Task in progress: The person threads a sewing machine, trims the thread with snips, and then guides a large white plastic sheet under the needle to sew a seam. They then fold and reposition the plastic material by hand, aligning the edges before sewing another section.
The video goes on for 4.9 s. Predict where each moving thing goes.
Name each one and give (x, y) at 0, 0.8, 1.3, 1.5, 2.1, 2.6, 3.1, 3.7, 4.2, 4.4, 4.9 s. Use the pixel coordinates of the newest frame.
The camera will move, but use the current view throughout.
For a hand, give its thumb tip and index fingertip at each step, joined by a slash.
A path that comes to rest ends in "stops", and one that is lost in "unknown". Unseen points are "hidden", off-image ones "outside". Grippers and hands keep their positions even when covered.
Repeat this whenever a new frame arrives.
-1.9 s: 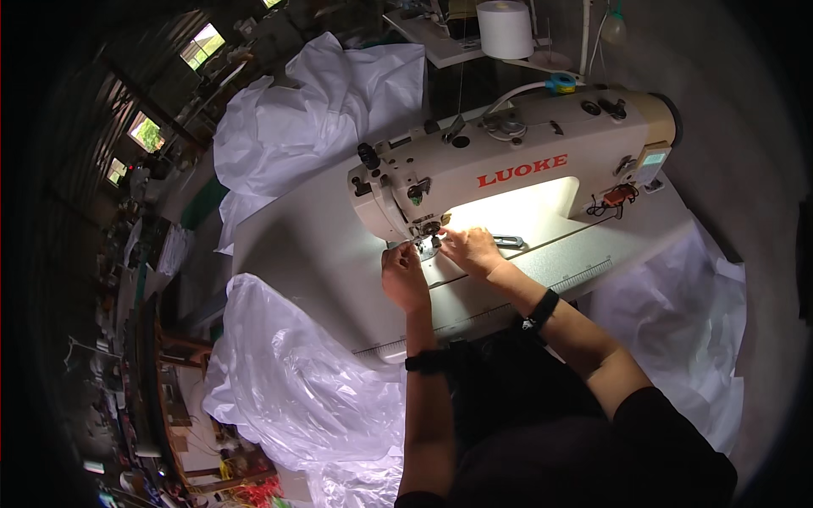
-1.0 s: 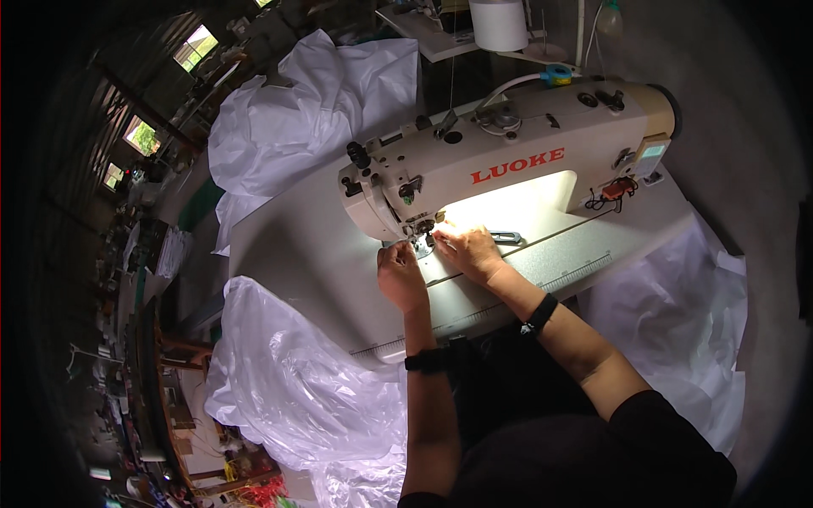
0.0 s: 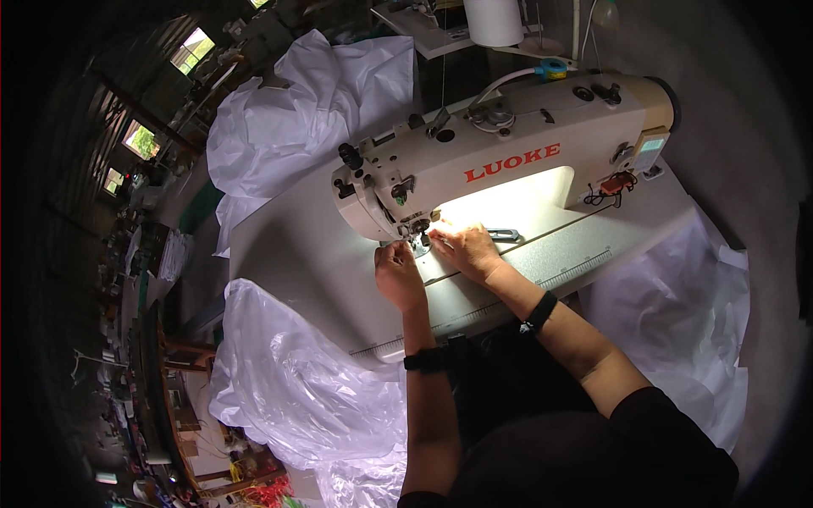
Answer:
white sewing thread: (414, 240) (415, 240) (414, 239) (411, 241) (406, 241) (403, 241) (402, 241) (399, 244) stops
left hand: (406, 244)/(402, 247) (407, 244)/(403, 245) (405, 246)/(401, 247) (403, 250)/(397, 249) (391, 251)/(385, 254) stops
right hand: (433, 242)/(435, 236) (433, 241)/(435, 235) (431, 236)/(433, 230) (432, 231)/(435, 227) (423, 233)/(421, 225) (421, 234)/(420, 227) (421, 234)/(419, 226) (418, 235)/(420, 239) (407, 248)/(407, 237) stops

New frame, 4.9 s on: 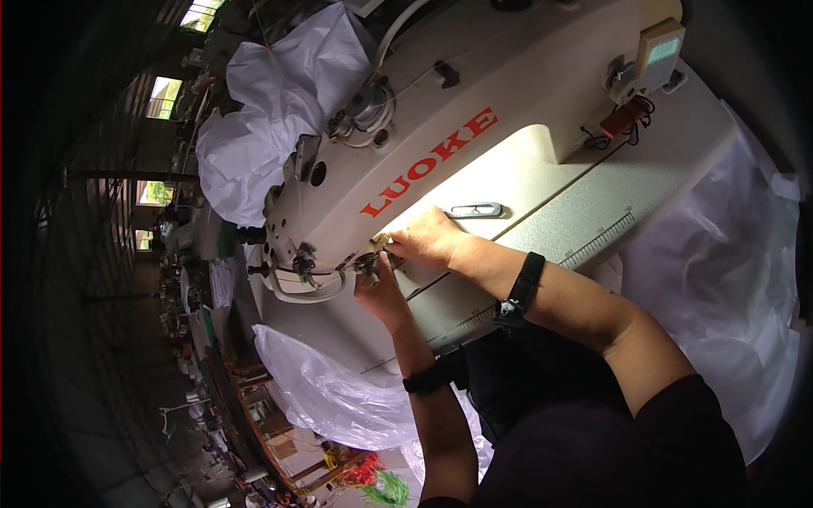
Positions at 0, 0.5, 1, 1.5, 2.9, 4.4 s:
large white plastic sheet with clear liner: (338, 401) (338, 401) (338, 401) (338, 401) (344, 376) (338, 355)
white sewing thread: (386, 249) (385, 248) (403, 235) (565, 260) (467, 313) hidden
left hand: (380, 255)/(379, 260) (379, 254)/(380, 257) (395, 259)/(379, 256) (330, 373)/(317, 368) (375, 312)/(344, 294) (399, 264)/(394, 238)
right hand: (389, 246)/(392, 237) (385, 250)/(389, 238) (400, 229)/(402, 220) (614, 270)/(616, 267) (502, 358)/(488, 355) (447, 317)/(436, 306)

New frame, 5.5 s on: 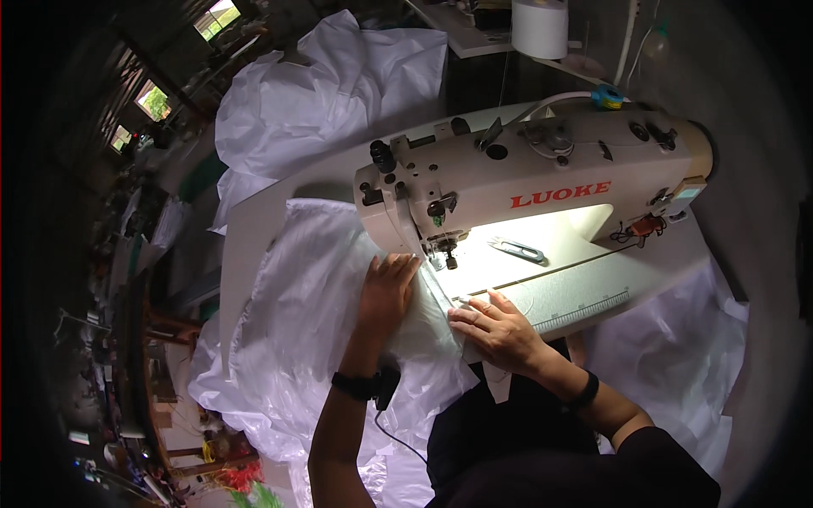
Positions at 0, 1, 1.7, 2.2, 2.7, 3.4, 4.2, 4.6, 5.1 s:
large white plastic sheet with clear liner: (311, 333) (318, 337) (358, 363) (349, 356) (343, 360) (350, 374) (348, 355) (335, 346) (335, 331)
left hand: (407, 286)/(417, 259) (391, 260)/(396, 241) (350, 348)/(339, 321) (346, 409)/(300, 413) (265, 408)/(262, 407) (486, 423)/(482, 422) (277, 321)/(258, 308) (262, 300)/(246, 283) (278, 280)/(260, 262)
right hand: (472, 337)/(456, 323) (458, 330)/(449, 307) (493, 427)/(483, 424) (497, 397)/(487, 366) (478, 421)/(481, 381) (491, 414)/(496, 380) (468, 404)/(454, 369) (465, 376)/(454, 342) (450, 324)/(449, 293)

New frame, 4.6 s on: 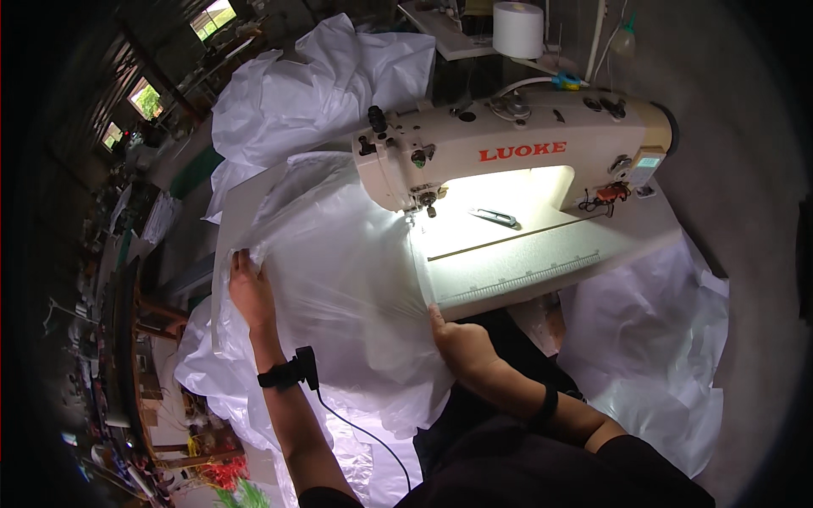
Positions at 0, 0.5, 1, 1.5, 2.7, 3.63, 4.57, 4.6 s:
large white plastic sheet with clear liner: (324, 305) (325, 293) (318, 306) (320, 310) (317, 308) (297, 314) (316, 310) (316, 310)
left hand: (257, 265)/(243, 248) (271, 253)/(256, 235) (419, 381)/(409, 364) (456, 400)/(457, 395) (338, 411)/(323, 407) (325, 359)/(301, 343) (298, 290)/(286, 264) (321, 296)/(309, 267)
right hand: (447, 337)/(436, 305) (432, 287)/(432, 259) (453, 387)/(447, 369) (482, 366)/(473, 358) (451, 351)/(441, 315) (452, 310)/(450, 278) (475, 353)/(481, 330) (470, 353)/(476, 329)

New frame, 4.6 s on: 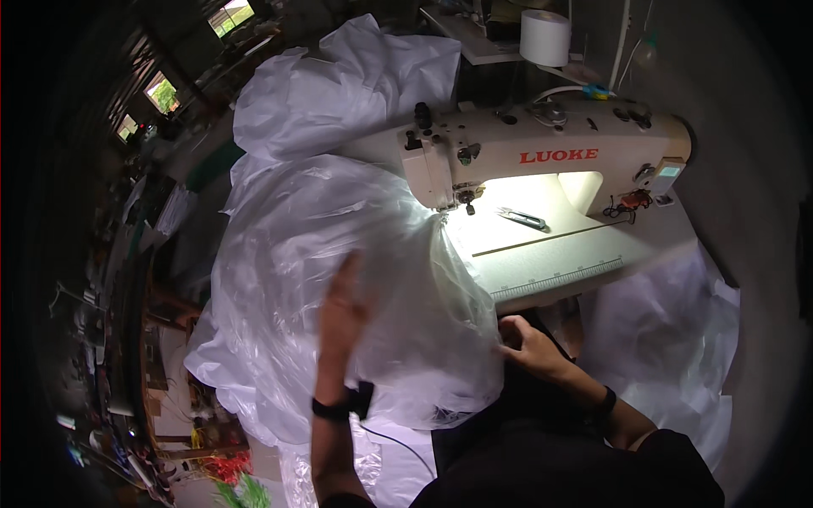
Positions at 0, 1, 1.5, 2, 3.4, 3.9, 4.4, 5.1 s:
large white plastic sheet with clear liner: (343, 305) (345, 304) (339, 306) (333, 305) (306, 312) (299, 317) (288, 319) (282, 348)
metal thread snips: (523, 220) (523, 220) (523, 220) (523, 220) (520, 235) (441, 246) (528, 229) (540, 230)
left hand: (347, 291)/(336, 262) (472, 312)/(468, 303) (482, 319)/(476, 317) (458, 327)/(454, 328) (401, 283)/(398, 260) (391, 318)/(394, 294) (372, 360)/(373, 348) (335, 404)/(345, 385)
right hand: (495, 353)/(501, 329) (504, 339)/(497, 344) (489, 359)/(485, 353) (469, 308)/(459, 290) (522, 241)/(528, 236) (450, 255)/(459, 248) (522, 239)/(531, 227) (352, 285)/(331, 275)

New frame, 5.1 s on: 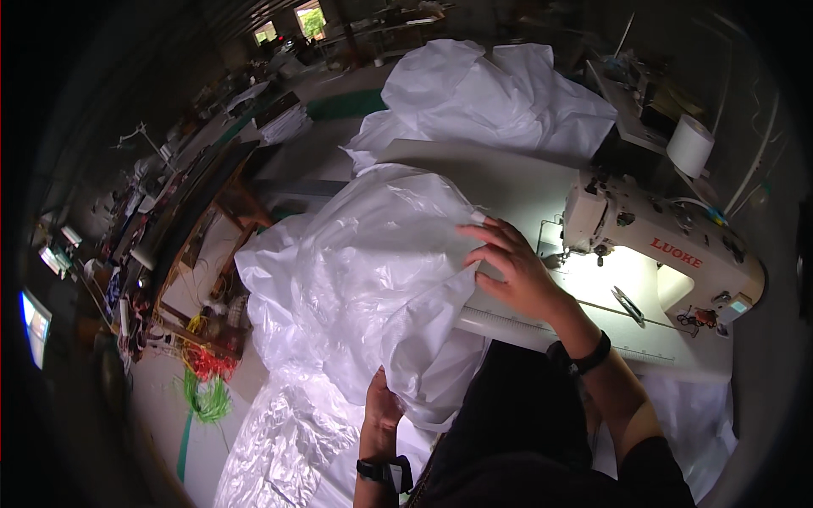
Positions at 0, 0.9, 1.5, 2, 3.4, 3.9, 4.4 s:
large white plastic sheet with clear liner: (375, 292) (380, 287) (382, 293) (380, 298) hidden (398, 187) (340, 247)
left hand: (383, 366)/(399, 354) (350, 392)/(355, 390) (347, 396)/(354, 389) (374, 401)/(382, 392) (442, 349)/(450, 343) (389, 320)/(398, 306) (318, 355)/(336, 336)
right hand: (484, 271)/(474, 253) (527, 284)/(523, 274) (585, 273)/(552, 282) (605, 262)/(588, 269) unknown

